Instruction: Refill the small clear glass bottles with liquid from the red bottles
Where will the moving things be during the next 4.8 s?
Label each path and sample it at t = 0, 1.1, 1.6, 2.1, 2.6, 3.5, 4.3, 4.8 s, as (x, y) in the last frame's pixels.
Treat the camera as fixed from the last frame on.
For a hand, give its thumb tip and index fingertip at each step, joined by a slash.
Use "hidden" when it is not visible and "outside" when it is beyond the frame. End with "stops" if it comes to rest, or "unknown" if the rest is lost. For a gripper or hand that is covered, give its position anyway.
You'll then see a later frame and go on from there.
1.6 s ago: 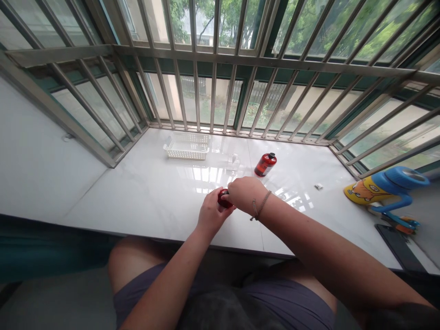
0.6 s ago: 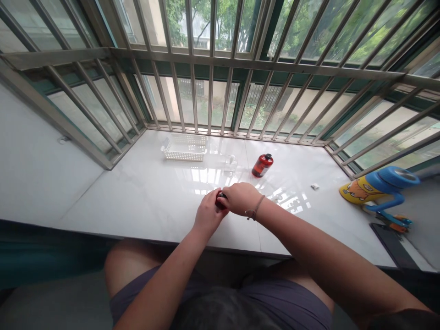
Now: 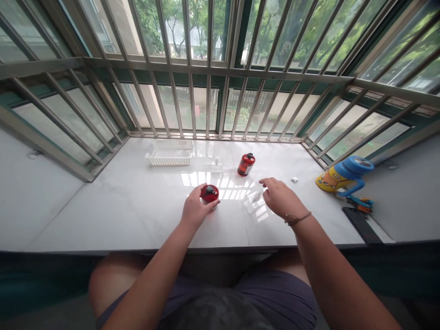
red bottle with black cap: (210, 194) (256, 181) (254, 184) stops
small clear glass bottle: (253, 202) (253, 218) (234, 221) stops
left hand: (217, 201)/(207, 185) (264, 190)/(258, 171) (224, 227)/(226, 209) (237, 235)/(233, 209) stops
right hand: (263, 191)/(258, 185) (250, 229)/(256, 210) (233, 229)/(241, 210) (241, 225)/(238, 211) (235, 226)/(238, 211) (243, 228)/(243, 215) (238, 223)/(242, 205) (238, 220)/(248, 226)

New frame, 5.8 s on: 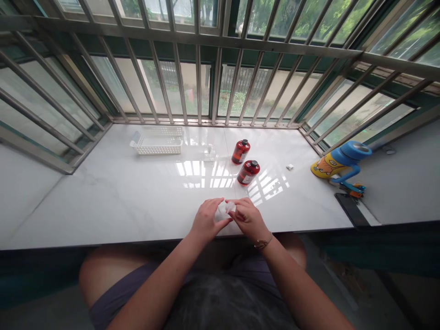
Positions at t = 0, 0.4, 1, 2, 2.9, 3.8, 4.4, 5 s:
small clear glass bottle: (224, 211) (173, 192) (133, 203) (124, 207) (128, 204) stops
small white tissue wad: (289, 167) (289, 167) (292, 166) (245, 212) (192, 189) (176, 171) (192, 182) (178, 172)
left hand: (228, 215)/(223, 199) (165, 190)/(171, 192) (142, 204)/(127, 197) (137, 207)/(114, 198) (136, 207)/(117, 200) stops
right hand: (232, 210)/(243, 221) (268, 204)/(277, 214) (292, 171)/(295, 167) (254, 214)/(252, 211) (202, 190)/(201, 195) (182, 172)/(185, 173) (202, 180)/(203, 183) (184, 173)/(183, 172)

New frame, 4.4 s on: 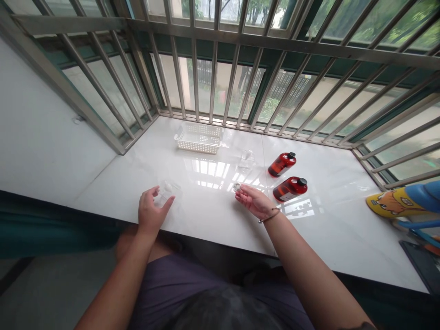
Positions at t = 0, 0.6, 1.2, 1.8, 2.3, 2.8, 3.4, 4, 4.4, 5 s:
small white tissue wad: (236, 187) (217, 172) (211, 172) (229, 209) (246, 216) (236, 218) (223, 204) (209, 180) (217, 174) (242, 207)
right hand: (241, 186)/(240, 189) (218, 174)/(217, 172) (214, 172)/(212, 174) (235, 207)/(231, 213) (245, 212)/(241, 211) (236, 217)/(236, 214) (225, 202)/(225, 209) (212, 179)/(211, 182) (217, 176)/(220, 174) (242, 205)/(242, 206)

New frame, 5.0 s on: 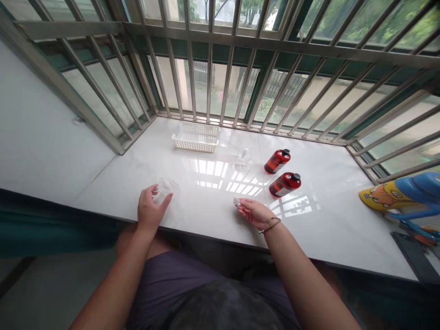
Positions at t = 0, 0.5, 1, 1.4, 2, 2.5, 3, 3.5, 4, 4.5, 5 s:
small white tissue wad: (236, 202) (239, 209) (233, 205) (221, 183) (227, 171) (222, 168) (211, 173) (190, 191) (187, 193) (198, 201) (218, 217)
right hand: (238, 200)/(238, 202) (244, 203)/(244, 202) (234, 205)/(234, 207) (223, 182)/(222, 187) (228, 172)/(226, 174) (220, 172)/(217, 176) (212, 177)/(210, 181) (199, 189)/(198, 192) (197, 186)/(196, 189) (203, 195)/(204, 200) (223, 215)/(220, 218)

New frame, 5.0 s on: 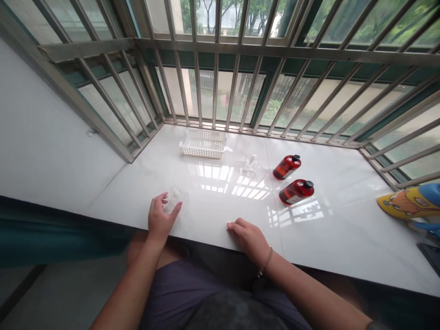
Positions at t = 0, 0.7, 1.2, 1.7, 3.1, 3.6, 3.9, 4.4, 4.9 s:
red bottle with black cap: (296, 192) (296, 192) (296, 192) (296, 192) (299, 212) (303, 218) stops
red bottle with black cap: (287, 167) (287, 167) (287, 167) (287, 167) (287, 167) (287, 167) (287, 167) (293, 169) (302, 212)
small clear glass bottle: (176, 199) (176, 197) (219, 183) (245, 181) (253, 201) stops
small clear glass bottle: (250, 165) (250, 165) (250, 165) (250, 165) (250, 160) (246, 164) (234, 172) (232, 180) (232, 180)
small white tissue wad: (229, 226) (289, 228) (337, 222) (348, 207) (356, 209) stops
left hand: (180, 202)/(168, 194) (184, 199)/(170, 189) (226, 189)/(211, 177) (255, 192)/(237, 177) (255, 165)/(245, 150) (252, 170)/(248, 158) (239, 179)/(237, 167) (233, 179)/(225, 164) (322, 241)/(294, 191)
right hand: (233, 224)/(231, 227) (297, 226)/(289, 227) (340, 222)/(340, 227) (353, 207)/(353, 208) (292, 210)/(297, 198) (318, 181)/(313, 172) (289, 165)/(298, 148) (294, 163)/(300, 161) (323, 198)/(309, 184)

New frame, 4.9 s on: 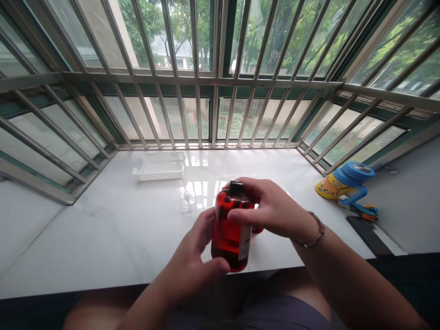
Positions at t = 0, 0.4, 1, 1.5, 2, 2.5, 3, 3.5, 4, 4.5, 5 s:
red bottle with black cap: (256, 228) (256, 228) (256, 228) (256, 228) (256, 228) (256, 228) (256, 228) (251, 227) (255, 207) (266, 189) (270, 183)
red bottle with black cap: (232, 227) (227, 275) (217, 267) (218, 276) (220, 273) (219, 277) (216, 273) (187, 256) (187, 248) (186, 248) (187, 251)
left hand: (228, 261)/(223, 208) (245, 315)/(231, 231) (232, 294)/(219, 242) (234, 302)/(222, 252) (234, 311)/(215, 245) (227, 309)/(213, 248) (226, 310)/(213, 247) (199, 267)/(183, 242) (198, 257)/(183, 238) (196, 256)/(181, 238) (194, 259)/(181, 237)
right hand: (227, 217)/(227, 201) (219, 261)/(216, 233) (219, 263)/(218, 218) (219, 267)/(219, 227) (236, 250)/(225, 231) (238, 255)/(227, 246) (250, 232)/(239, 218) (253, 224)/(251, 216) (256, 197)/(261, 199) (267, 178)/(273, 182) (272, 174)/(276, 176)

